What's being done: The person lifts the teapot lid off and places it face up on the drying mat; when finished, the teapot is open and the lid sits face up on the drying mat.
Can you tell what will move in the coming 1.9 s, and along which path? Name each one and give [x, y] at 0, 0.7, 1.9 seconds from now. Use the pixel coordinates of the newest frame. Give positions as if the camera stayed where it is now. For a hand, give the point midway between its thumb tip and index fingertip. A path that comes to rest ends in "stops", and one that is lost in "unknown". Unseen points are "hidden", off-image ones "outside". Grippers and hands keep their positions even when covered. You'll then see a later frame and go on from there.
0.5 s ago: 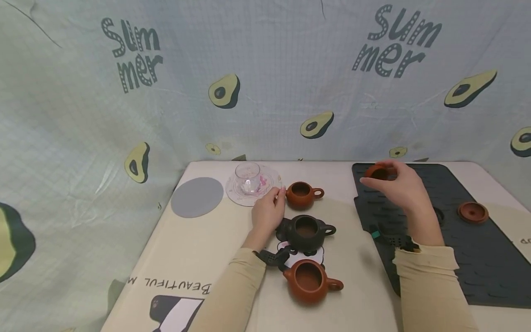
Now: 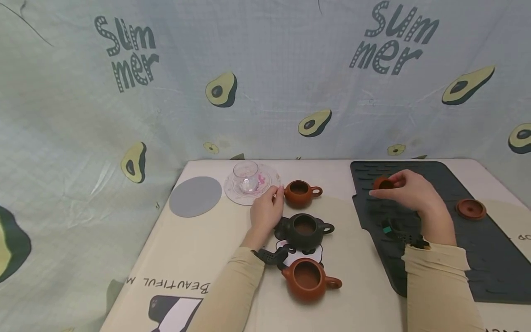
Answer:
small red-brown clay teapot lid: [385, 184] [379, 196] [367, 201]
right hand: [380, 186] [374, 199] [373, 187]

